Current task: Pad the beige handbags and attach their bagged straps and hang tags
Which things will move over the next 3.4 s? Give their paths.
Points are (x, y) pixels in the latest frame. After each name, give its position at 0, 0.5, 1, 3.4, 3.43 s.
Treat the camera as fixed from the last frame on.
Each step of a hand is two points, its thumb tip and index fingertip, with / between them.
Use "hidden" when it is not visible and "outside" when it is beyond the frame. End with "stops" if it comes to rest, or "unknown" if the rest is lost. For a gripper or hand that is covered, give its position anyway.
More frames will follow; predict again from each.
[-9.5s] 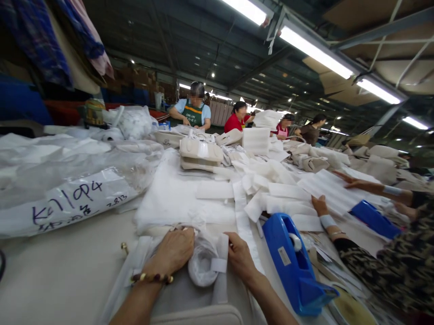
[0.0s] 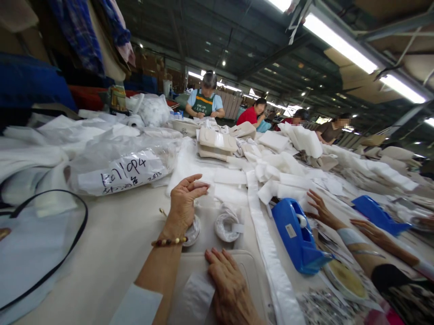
translucent white wrapping strip: (198, 293) (206, 258) (205, 277) outside outside
left hand: (208, 189)/(201, 176) (205, 285)/(201, 251) (202, 313)/(207, 281) (208, 297)/(214, 273) (207, 296)/(214, 272)
right hand: (221, 286)/(203, 266) (220, 285)/(202, 269) (219, 309)/(208, 322) outside outside

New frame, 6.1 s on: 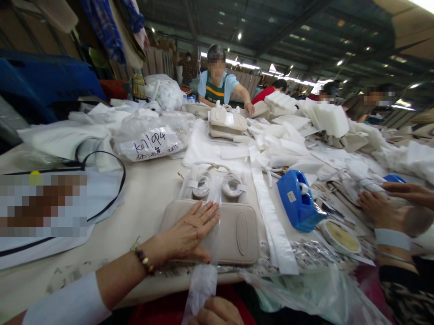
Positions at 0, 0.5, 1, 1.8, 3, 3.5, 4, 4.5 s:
translucent white wrapping strip: (207, 262) (212, 230) (206, 268) (215, 225) (213, 220) (214, 209) (215, 210) (212, 220)
left hand: (206, 265)/(218, 218) (213, 267)/(219, 217) (208, 261)/(218, 218) (206, 244)/(220, 229) (212, 246)/(205, 252) (202, 224)/(217, 212) (203, 224)/(219, 211) (197, 226)/(220, 213)

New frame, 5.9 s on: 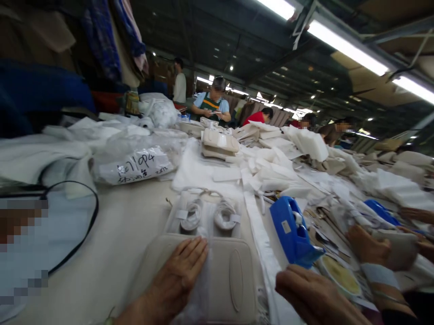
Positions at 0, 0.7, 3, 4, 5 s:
translucent white wrapping strip: (203, 266) (207, 252) (200, 248) (203, 243) (199, 268)
left hand: (180, 273)/(208, 251) (184, 270)/(206, 248) (183, 265)/(207, 250) (192, 263)/(206, 253) (157, 316)/(167, 300)
right hand: (278, 285)/(282, 301) (203, 229)/(204, 222) (307, 271)/(310, 283) (203, 224)/(206, 212) (224, 280)/(213, 264)

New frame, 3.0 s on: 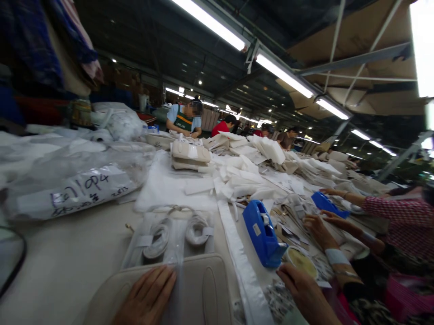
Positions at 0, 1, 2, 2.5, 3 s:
beige handbag: (170, 293) (170, 293) (168, 317) (168, 316) (170, 313)
translucent white wrapping strip: (173, 275) (178, 268) (172, 300) stops
left hand: (153, 302)/(180, 277) (163, 297)/(181, 279) outside outside outside
right hand: (279, 270)/(283, 281) (177, 245)/(180, 231) (201, 306)/(189, 290) stops

